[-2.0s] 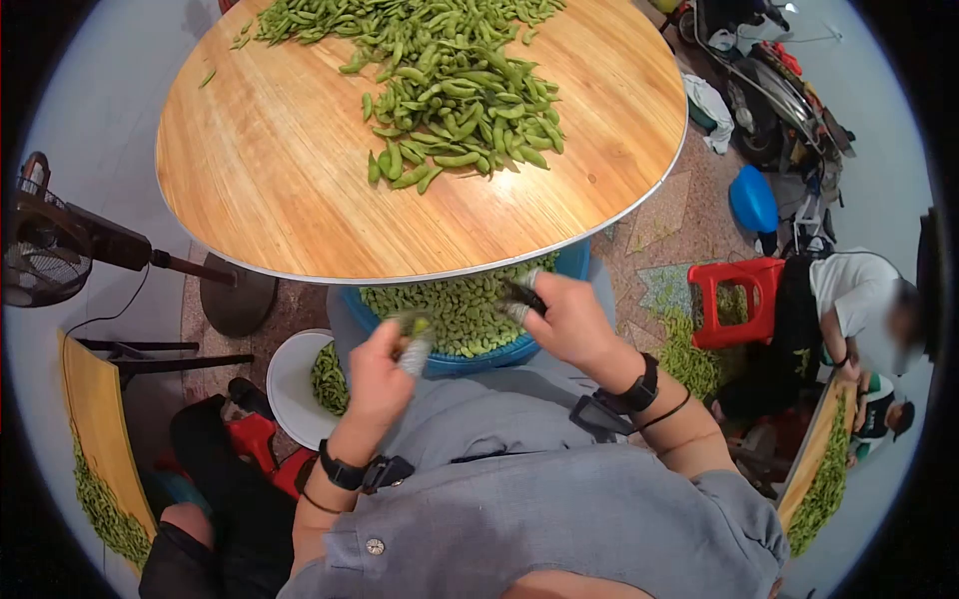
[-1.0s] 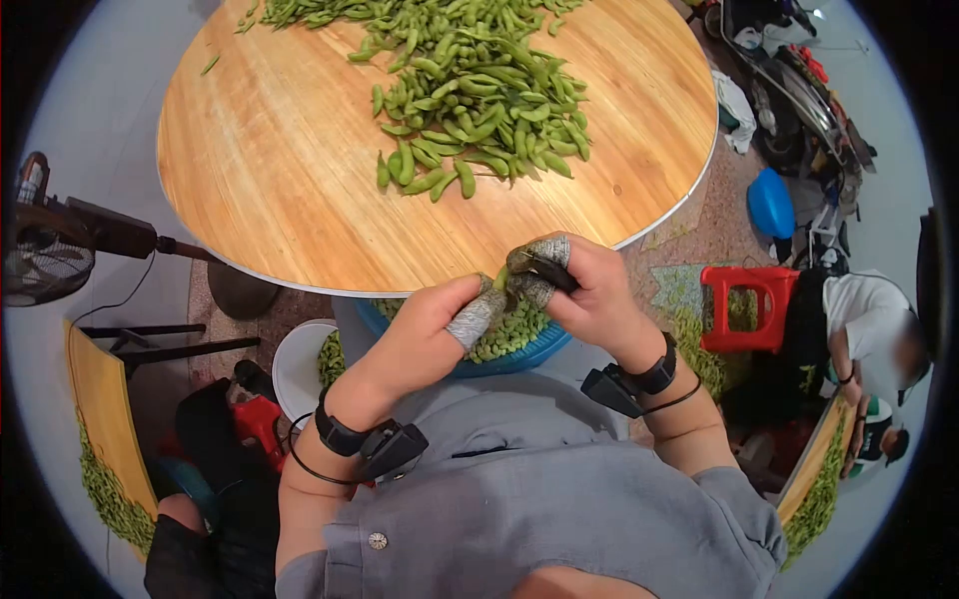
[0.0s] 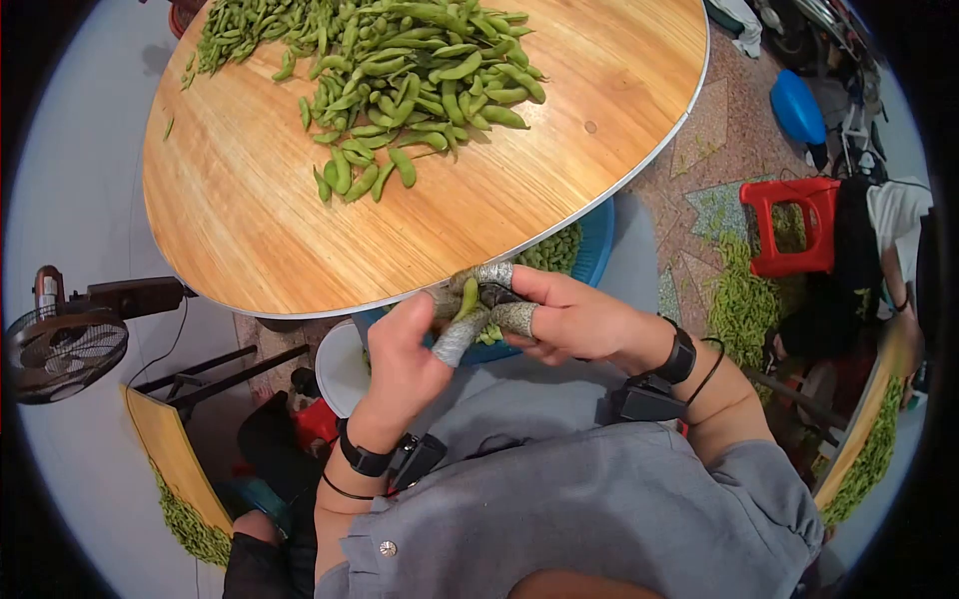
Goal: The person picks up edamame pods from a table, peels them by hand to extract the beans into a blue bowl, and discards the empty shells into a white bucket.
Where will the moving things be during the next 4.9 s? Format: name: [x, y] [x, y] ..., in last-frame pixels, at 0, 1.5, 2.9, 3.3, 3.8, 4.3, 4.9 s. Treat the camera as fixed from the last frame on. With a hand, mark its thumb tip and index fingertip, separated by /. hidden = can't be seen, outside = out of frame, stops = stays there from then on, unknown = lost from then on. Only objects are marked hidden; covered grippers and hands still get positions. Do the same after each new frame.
small black snips: [502, 297] [516, 288] [456, 227] [492, 297] [482, 323] [491, 342] [490, 334]
green edamame pod: [468, 297] [476, 320] hidden hidden hidden hidden hidden
green edamame pod: [403, 166] [403, 166] [430, 231] [462, 305] [448, 315] [467, 345] [461, 329]
left hand: [474, 320]/[457, 302] [455, 346]/[451, 341] [375, 347]/[361, 324] [446, 344]/[450, 318] [441, 340]/[448, 327] [460, 373]/[450, 358] [453, 347]/[445, 344]
right hand: [504, 320]/[461, 291] [531, 301]/[526, 280] [452, 252]/[463, 230] [497, 327]/[500, 300] [500, 346]/[462, 308] [497, 360]/[463, 343] [498, 357]/[466, 336]

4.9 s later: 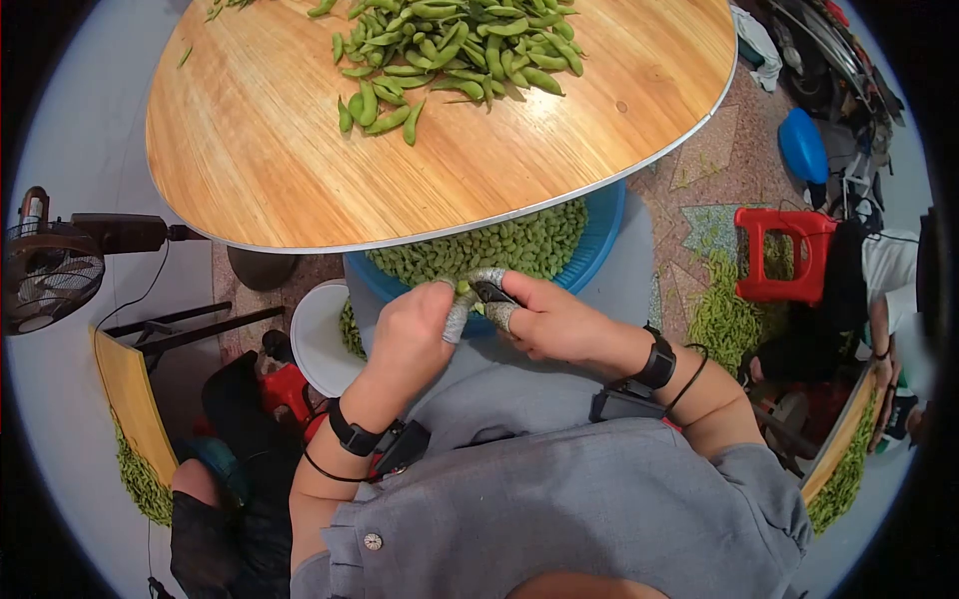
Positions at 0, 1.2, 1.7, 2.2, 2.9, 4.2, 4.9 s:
small black snips: [496, 295] [498, 284] [488, 286] [498, 242] [497, 265] [488, 226] [489, 271]
green edamame pod: [465, 288] [478, 297] [466, 300] [459, 314] [465, 279] hidden hidden
green edamame pod: [412, 123] [412, 123] [412, 123] [412, 123] [412, 123] [468, 272] [459, 262]
left hand: [455, 304]/[448, 299] [474, 323]/[460, 308] [453, 312]/[449, 310] [439, 310]/[447, 297] [457, 295]/[461, 281] [426, 286]/[435, 266] [447, 299]/[452, 276]
right hand: [501, 319]/[469, 295] [501, 308]/[507, 296] [484, 313]/[487, 299] [493, 257]/[495, 232] [477, 291]/[476, 275] [473, 276]/[460, 226] [498, 297]/[459, 262]

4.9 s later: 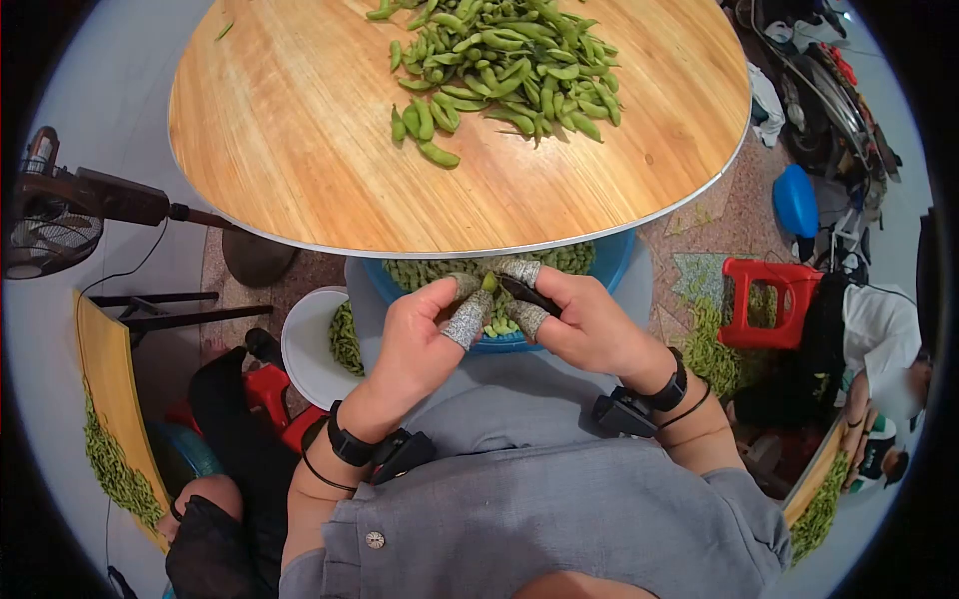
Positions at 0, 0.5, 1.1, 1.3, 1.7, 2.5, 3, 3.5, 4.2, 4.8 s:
small black snips: [526, 294] [524, 290] [534, 305] [540, 304] [549, 294] [513, 229] [480, 243] [525, 258] [528, 296] [535, 300]
green edamame pod: [490, 283] [487, 292] [494, 294] [495, 288] [495, 293] [373, 315] hidden hidden hidden hidden
green edamame pod: [439, 154] [439, 154] [439, 154] [439, 154] [439, 154] [439, 154] [455, 219] [469, 278] [492, 283] [498, 295]
left hand: [482, 315]/[489, 294] [473, 308]/[476, 298] [475, 316]/[472, 308] [481, 313]/[480, 307] [491, 320]/[504, 323] [363, 350]/[364, 322] [378, 330]/[374, 290] [473, 306]/[461, 302] [487, 312]/[484, 302] [498, 310]/[480, 294]
right hand: [532, 318]/[499, 282] [520, 311]/[485, 282] [536, 330]/[509, 310] [539, 329]/[512, 309] [550, 316]/[523, 307] [510, 248]/[518, 224] [482, 255]/[484, 231] [523, 285]/[511, 254] [525, 310]/[502, 277] [537, 320]/[509, 303]

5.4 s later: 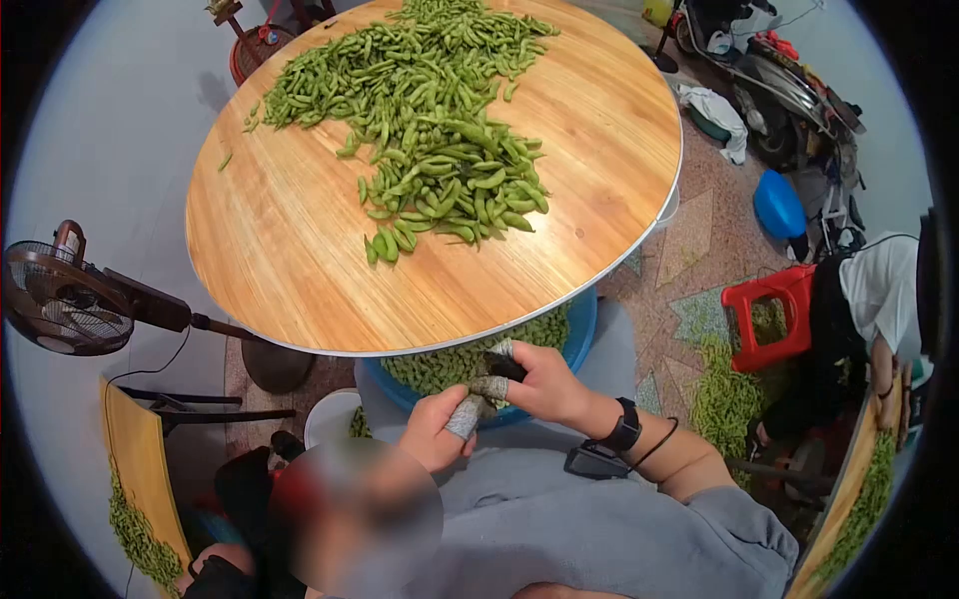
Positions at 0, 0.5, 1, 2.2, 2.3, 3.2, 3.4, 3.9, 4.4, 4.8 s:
small black snips: [505, 365] [494, 363] [498, 352] [496, 362] [495, 367] [466, 332] [414, 255] [459, 336] [484, 360] [495, 360]
green edamame pod: [481, 388] [481, 388] [479, 380] [466, 387] [465, 388] [373, 408] hidden hidden hidden hidden
green edamame pod: [405, 237] [405, 237] [405, 237] [405, 237] [405, 237] [405, 237] [405, 237] [445, 345] [449, 354] [459, 350]
left hand: [476, 410]/[479, 415] [474, 411]/[481, 415] [465, 398]/[466, 393] [468, 394]/[462, 393] [459, 392]/[446, 391] [363, 416]/[355, 414] [333, 455]/[318, 445] [383, 347]/[380, 326] [434, 374]/[447, 367] [454, 378]/[457, 374]
right hand: [485, 383]/[486, 363] [485, 382]/[489, 376] [488, 366]/[488, 369] [478, 381]/[477, 382] [475, 384]/[476, 384] [465, 347]/[454, 327] [407, 271]/[412, 255] [457, 353]/[442, 332] [491, 380]/[465, 357] [500, 382]/[471, 357]

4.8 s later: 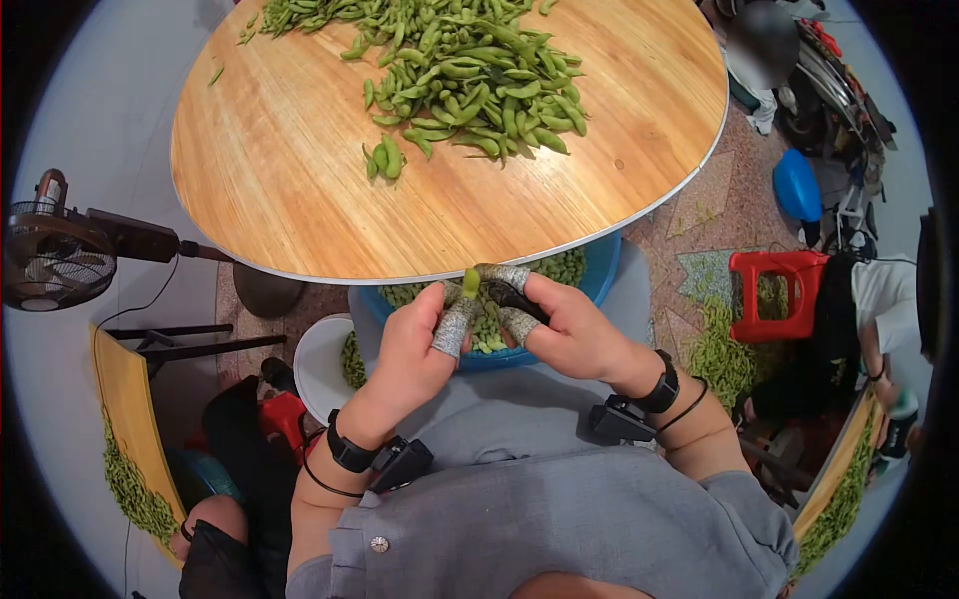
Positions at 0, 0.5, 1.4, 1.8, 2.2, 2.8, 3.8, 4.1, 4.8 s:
small black snips: [515, 299] [506, 308] [518, 314] [520, 315] [512, 314] [514, 308] [494, 168] [497, 185] [484, 201]
green edamame pod: [470, 283] [477, 303] [485, 305] [498, 340] [482, 317] [490, 339] hidden hidden hidden
green edamame pod: [393, 156] [393, 156] [393, 156] [393, 156] [393, 156] [393, 156] [458, 170] [466, 195] [442, 226]
green edamame pod: [381, 157] [381, 157] [381, 157] [381, 157] [381, 157] [381, 157] [464, 179] [462, 210] [395, 200]
left hand: [465, 317]/[468, 312] [469, 336]/[473, 329] [474, 336]/[474, 331] [483, 364]/[499, 354] [459, 341]/[455, 334] [472, 337]/[482, 341] [411, 319]/[399, 310] [416, 244]/[420, 201] [424, 242]/[413, 223]
right hand: [520, 327]/[487, 293] [511, 324]/[477, 306] [518, 331]/[501, 322] [505, 339]/[511, 321] [521, 323]/[517, 303] [498, 328]/[499, 322] [478, 187]/[485, 183] [487, 205]/[487, 209] [463, 226]/[461, 201]

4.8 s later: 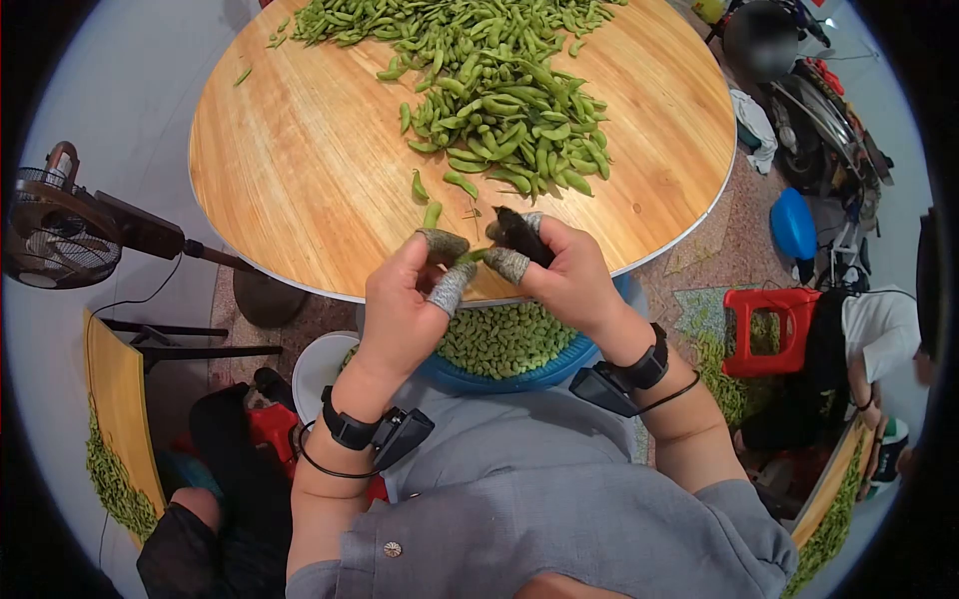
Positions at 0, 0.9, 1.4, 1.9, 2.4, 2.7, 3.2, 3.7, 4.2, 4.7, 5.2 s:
small black snips: [520, 237] [532, 326] [535, 335] [539, 341] [556, 343] [539, 354] [557, 346] [540, 330] [543, 324] [554, 341] [486, 267]
green edamame pod: [477, 256] [484, 302] [500, 328] [504, 336] [515, 330] [514, 349] [533, 387] [519, 355] [510, 346] hidden hidden
left hand: [462, 271]/[453, 251] [481, 329]/[490, 310] [492, 348]/[490, 330] [495, 351]/[487, 342] [504, 345]/[514, 348] [501, 371]/[513, 371] [519, 395]/[526, 403] [510, 361]/[518, 350] [500, 347]/[513, 350] [461, 321]/[462, 306] [322, 393]/[314, 388]
right hand: [500, 258]/[497, 234] [534, 347]/[511, 300] [538, 357]/[504, 322] [540, 358]/[513, 338] [552, 356]/[528, 320] [549, 363]/[541, 338] [539, 370]/[533, 366] [533, 355]/[538, 336] [533, 346]/[517, 328] [547, 347]/[544, 325] [506, 265]/[488, 232]

